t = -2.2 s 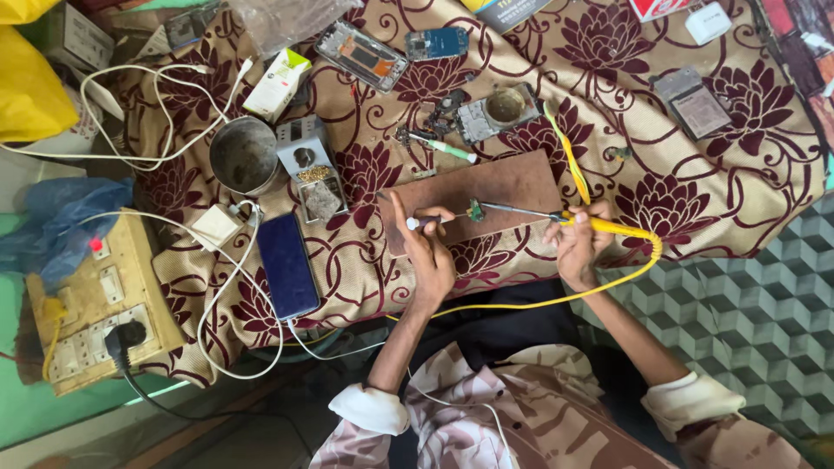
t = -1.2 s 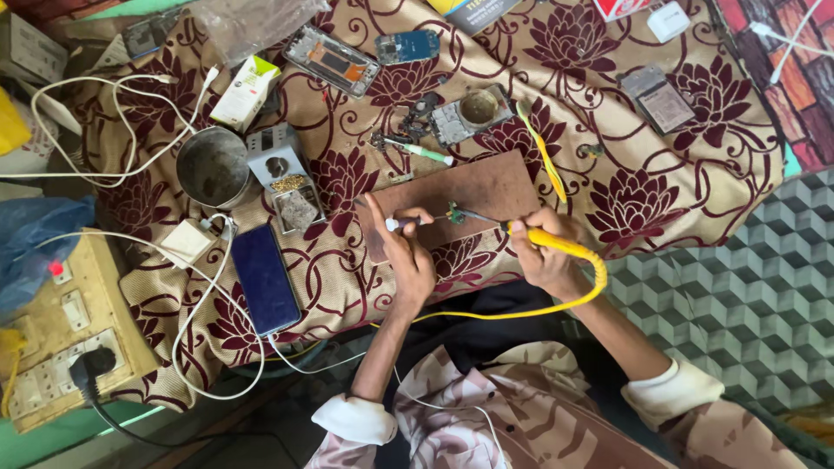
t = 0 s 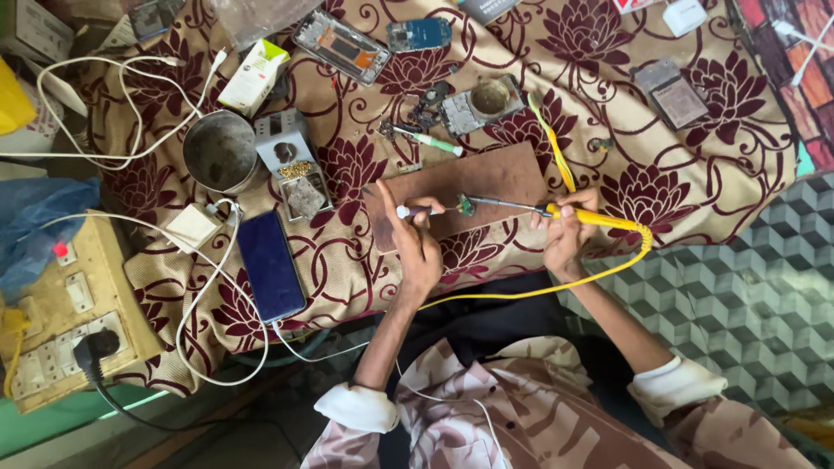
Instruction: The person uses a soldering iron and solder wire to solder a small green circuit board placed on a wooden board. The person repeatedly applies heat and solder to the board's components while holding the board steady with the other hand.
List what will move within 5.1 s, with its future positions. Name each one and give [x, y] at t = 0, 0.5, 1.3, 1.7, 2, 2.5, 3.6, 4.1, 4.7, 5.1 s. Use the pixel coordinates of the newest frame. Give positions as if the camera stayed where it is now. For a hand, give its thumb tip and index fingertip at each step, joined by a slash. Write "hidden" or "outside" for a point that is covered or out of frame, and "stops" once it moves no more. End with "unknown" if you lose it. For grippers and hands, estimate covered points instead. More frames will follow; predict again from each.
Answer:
yellow soldering iron: [558, 211] [554, 215] [550, 199] [552, 201] [555, 205] [550, 211] [533, 218] [524, 192] [526, 190] [525, 200]
small screwdriver with white cap: [421, 210] [421, 210] [412, 202] [411, 207] [416, 209] [421, 212] [427, 217] [430, 217] [436, 216] [442, 219]
left hand: [415, 214]/[377, 182] [416, 211]/[379, 180] [408, 203]/[377, 175] [404, 208]/[381, 175] [413, 211]/[394, 181] [414, 214]/[398, 185] [423, 222]/[407, 190] [425, 220]/[410, 190] [429, 221]/[425, 190] [436, 224]/[438, 198]
right hand: [567, 207]/[567, 204] [561, 210]/[561, 211] [564, 193]/[556, 193] [571, 192]/[562, 195] [576, 192]/[570, 199] [563, 202]/[560, 205] [522, 212]/[535, 225] [512, 181]/[530, 196] [512, 182]/[530, 195] [517, 192]/[534, 205]

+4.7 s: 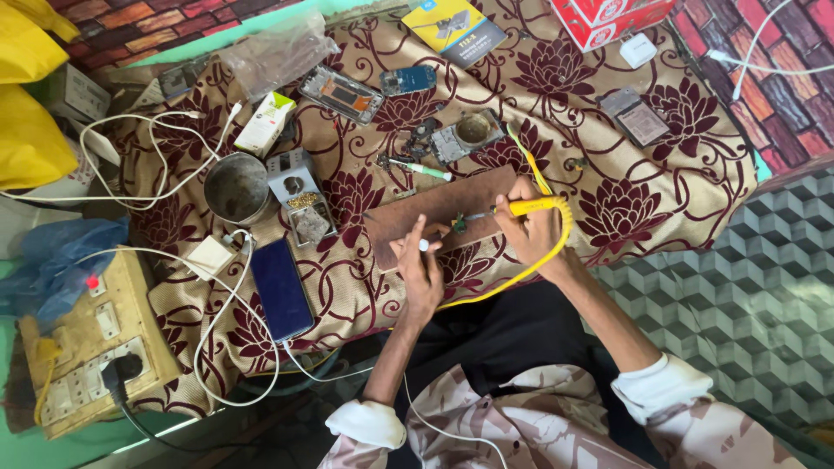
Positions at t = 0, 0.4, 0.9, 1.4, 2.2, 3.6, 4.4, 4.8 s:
yellow soldering iron: [513, 208] [514, 218] [547, 232] [546, 241] [546, 243] [543, 242] [534, 242] [522, 220]
left hand: [428, 244]/[421, 215] [434, 246]/[434, 221] [436, 247]/[430, 223] [434, 249]/[425, 226] [442, 254]/[433, 235] [450, 253]/[440, 239] [450, 253]/[444, 241] [456, 251]/[449, 244]
right hand: [500, 202]/[518, 213] [506, 211]/[523, 222] [554, 230]/[555, 227] [558, 238]/[556, 235] [558, 241]/[558, 240] [558, 240]/[558, 240] [536, 239]/[547, 242] [512, 217]/[518, 218]

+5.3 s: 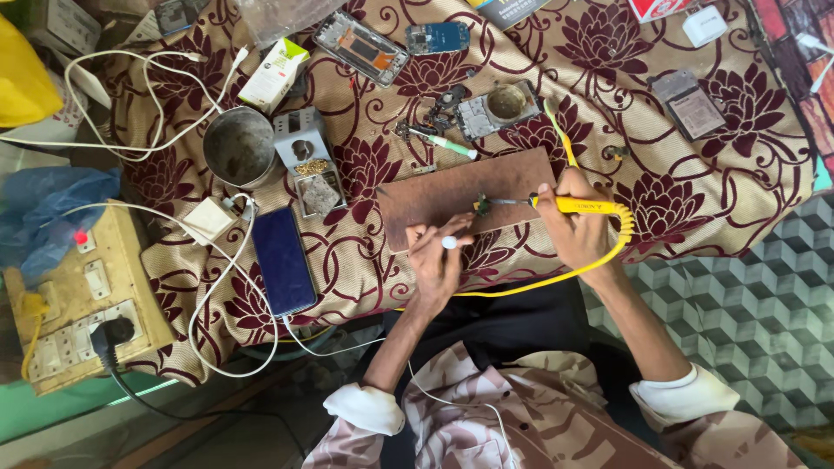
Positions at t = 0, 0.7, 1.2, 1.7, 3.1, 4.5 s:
yellow soldering iron: [547, 203] [547, 204] [589, 223] [575, 228] [574, 216] [567, 217]
small screwdriver with white cap: [459, 231] [450, 225] [451, 228] [452, 229] [428, 218] [430, 226]
small green circuit board: [481, 205] [479, 205] [481, 205] [479, 205] [469, 211] [469, 217]
left hand: [462, 232]/[464, 223] [447, 227]/[457, 224] [455, 229]/[457, 226] [458, 227]/[454, 220] [428, 218]/[428, 213] [428, 228]/[433, 220]
right hand: [543, 190]/[563, 208] [542, 194]/[556, 206] [624, 215]/[605, 216] [597, 221]/[585, 221] [601, 208]/[583, 209] [589, 203]/[576, 211]

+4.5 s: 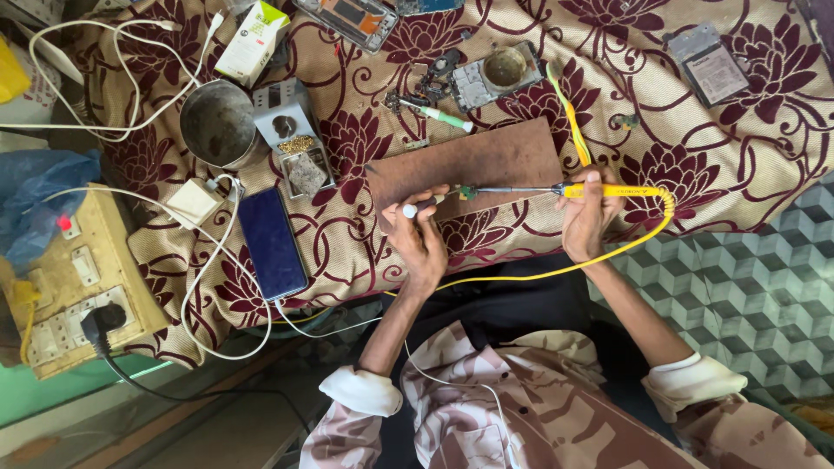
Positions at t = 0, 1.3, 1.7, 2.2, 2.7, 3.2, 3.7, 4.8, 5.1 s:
yellow soldering iron: [571, 190] [568, 192] [564, 193] [543, 194] [547, 175] [551, 193] [531, 201] [594, 119] [567, 76]
small green circuit board: [467, 193] [461, 190] [464, 188] [466, 187] [464, 186] [459, 180] [457, 178] [466, 179] [467, 180]
right hand: [595, 176]/[581, 185] [586, 177]/[576, 189] [573, 177]/[572, 188] [540, 176]/[559, 201] [551, 154]/[562, 182] [570, 174]/[566, 191] [540, 187]/[544, 195] [609, 114]/[607, 124] [571, 57]/[571, 78]

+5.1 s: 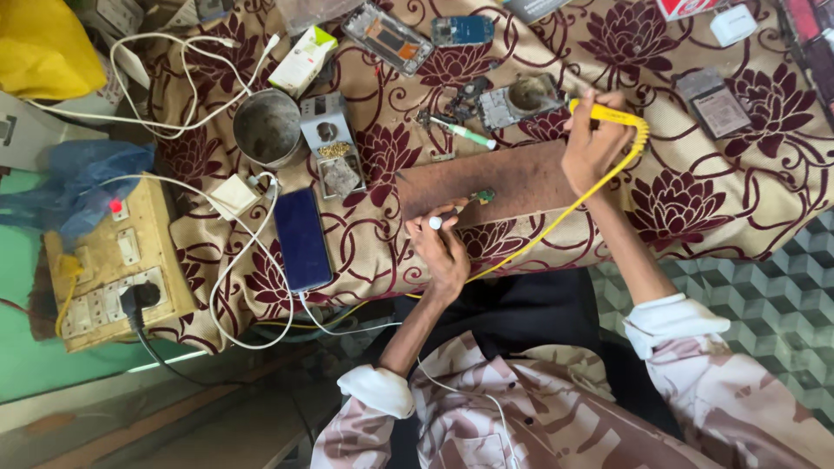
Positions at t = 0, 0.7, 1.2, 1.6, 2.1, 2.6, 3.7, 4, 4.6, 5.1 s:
yellow soldering iron: [582, 108] [577, 98] [593, 112] [593, 178] [584, 207] [578, 203] [577, 206] stops
right hand: [587, 91]/[586, 110] [574, 78]/[581, 105] [601, 92]/[599, 107] [612, 173]/[601, 170] [601, 198]/[591, 198] [590, 198]/[584, 197] [588, 195]/[582, 202] [598, 200]/[589, 200] [591, 200]/[585, 201] [587, 202]/[584, 206]

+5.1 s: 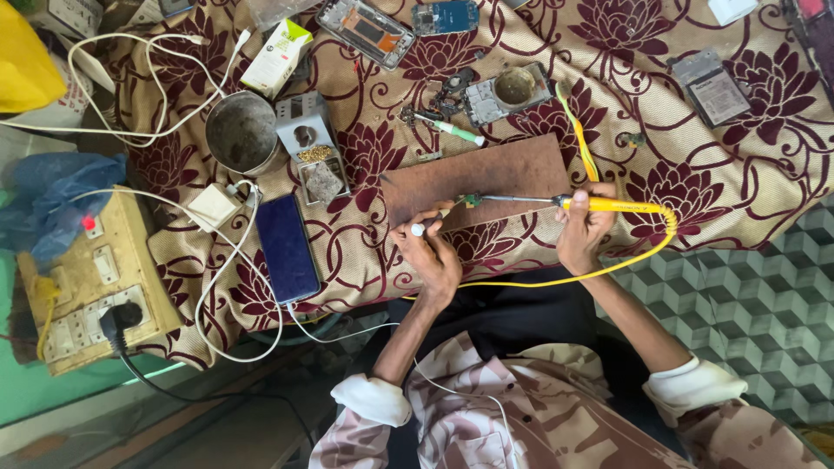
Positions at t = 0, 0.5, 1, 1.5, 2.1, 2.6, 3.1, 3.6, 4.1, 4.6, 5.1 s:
yellow soldering iron: [571, 202] [559, 201] [596, 179] [574, 199] stops
right hand: [581, 194]/[579, 197] [558, 190]/[564, 189] [620, 165]/[607, 172] [592, 190]/[587, 191] [588, 189]/[583, 192] [592, 189]/[586, 195] [587, 190]/[581, 194] [601, 192]/[594, 191] [592, 192]/[585, 193] [589, 192]/[584, 194] [584, 190]/[576, 193]

